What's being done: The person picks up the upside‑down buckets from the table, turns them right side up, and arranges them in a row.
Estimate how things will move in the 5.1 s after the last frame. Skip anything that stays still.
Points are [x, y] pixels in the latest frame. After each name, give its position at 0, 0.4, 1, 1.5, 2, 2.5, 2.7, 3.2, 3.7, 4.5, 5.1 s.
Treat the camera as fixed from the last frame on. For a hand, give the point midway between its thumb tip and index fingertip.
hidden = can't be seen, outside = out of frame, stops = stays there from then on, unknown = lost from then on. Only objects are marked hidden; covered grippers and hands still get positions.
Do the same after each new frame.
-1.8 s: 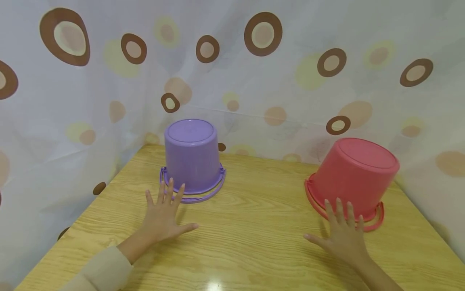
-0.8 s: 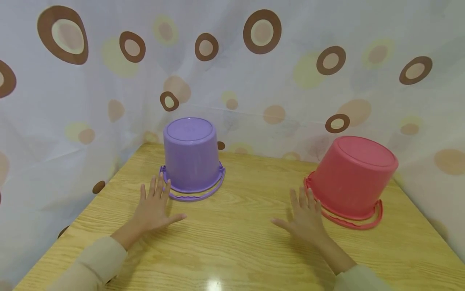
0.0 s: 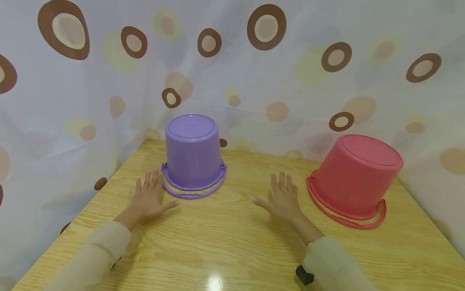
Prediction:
purple plastic bucket: [193, 153] [193, 153] [193, 153] [193, 153] [193, 153] [193, 153] [193, 153] [194, 153] [196, 156] [199, 160] [202, 163]
left hand: [178, 185] [176, 183] [180, 183] [182, 185] [184, 186] [184, 187] [184, 188] [185, 188] [186, 192] [187, 198] [189, 202]
right hand: [267, 184] [258, 181] [240, 182] unknown

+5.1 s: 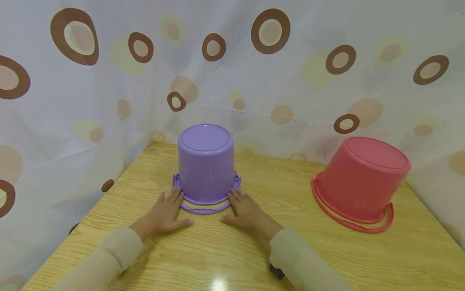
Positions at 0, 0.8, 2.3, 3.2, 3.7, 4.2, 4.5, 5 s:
purple plastic bucket: [206, 165] [210, 169] stops

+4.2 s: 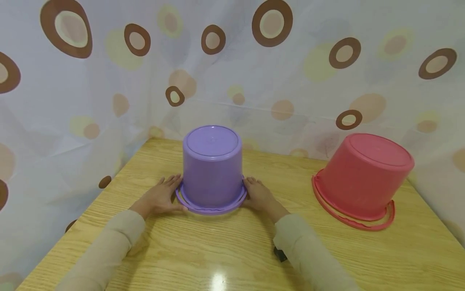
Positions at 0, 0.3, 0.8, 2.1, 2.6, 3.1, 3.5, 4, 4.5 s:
purple plastic bucket: [212, 169] [212, 169] [212, 168] [211, 157] [212, 150] [213, 144] [214, 148] [216, 159] [215, 159]
left hand: [192, 191] [191, 191] [192, 187] [188, 177] [189, 173] [192, 169] [188, 169] [187, 164] [187, 156]
right hand: [246, 190] [246, 190] [245, 190] [249, 177] [249, 173] [254, 164] [255, 161] [257, 158] [257, 156]

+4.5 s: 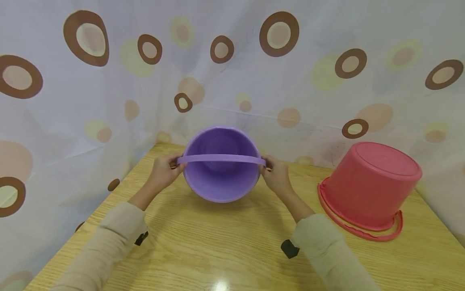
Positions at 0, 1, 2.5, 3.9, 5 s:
left hand: [194, 160] [189, 150] [190, 147] [196, 143] [195, 141]

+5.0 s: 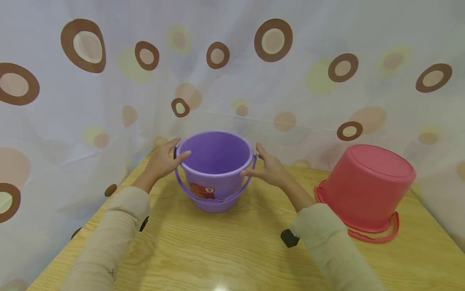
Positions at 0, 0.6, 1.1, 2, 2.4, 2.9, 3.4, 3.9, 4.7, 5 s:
left hand: [192, 145] [198, 144] [212, 149] [240, 161] [251, 163] [274, 172] [294, 193] [298, 204] [307, 208] [314, 212]
right hand: [254, 156] [267, 159] [279, 165] [301, 185] [316, 192] [335, 200] [352, 210] [365, 221] [377, 227] [379, 227]

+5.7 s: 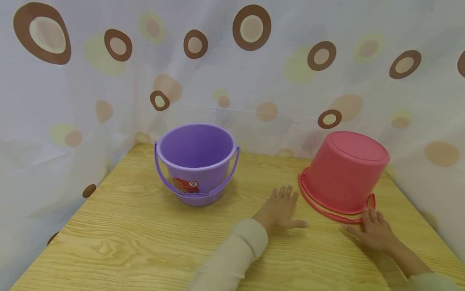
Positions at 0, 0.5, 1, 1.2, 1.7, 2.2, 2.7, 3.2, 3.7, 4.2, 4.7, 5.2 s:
red plastic bucket: [344, 173] [344, 173] [344, 173] [344, 173] [342, 174] [336, 176] [333, 177] [330, 177] [326, 177] [322, 178] [319, 179] [315, 179]
right hand: [354, 211] [348, 210] [348, 212] [348, 213] [346, 215] [344, 218] [341, 220] [339, 220] [337, 221] [333, 224] [329, 225] [325, 225]

